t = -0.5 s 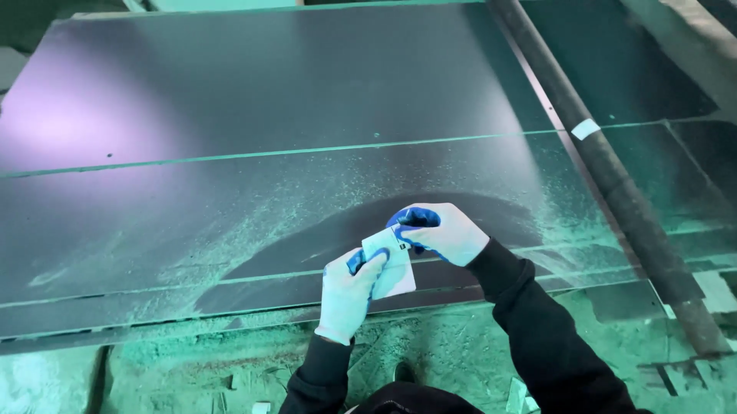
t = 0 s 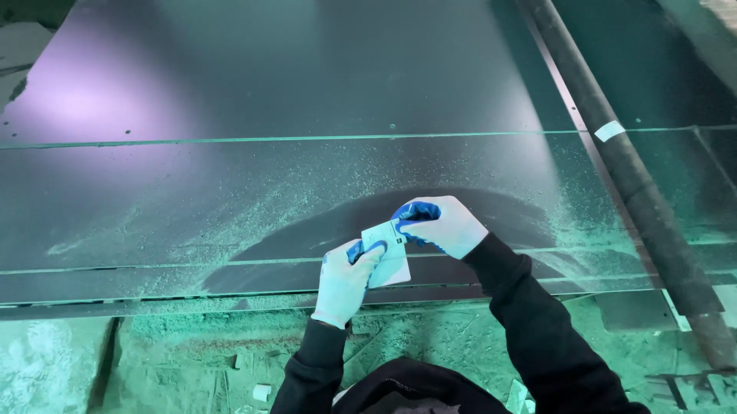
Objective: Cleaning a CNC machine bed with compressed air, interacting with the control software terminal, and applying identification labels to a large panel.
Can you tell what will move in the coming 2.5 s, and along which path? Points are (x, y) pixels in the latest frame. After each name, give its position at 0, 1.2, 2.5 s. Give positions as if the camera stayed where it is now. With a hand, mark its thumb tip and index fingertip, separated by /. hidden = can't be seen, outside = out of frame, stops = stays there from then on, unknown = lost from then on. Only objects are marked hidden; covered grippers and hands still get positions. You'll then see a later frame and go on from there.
white label backing sheet: (387, 256) (339, 309) (343, 312)
small white identification label: (398, 231) (435, 272) (431, 277)
left hand: (385, 244)/(383, 255) (335, 312)/(333, 310) (337, 318)/(336, 314)
right hand: (400, 228)/(395, 216) (428, 263)/(429, 258) (430, 271)/(427, 262)

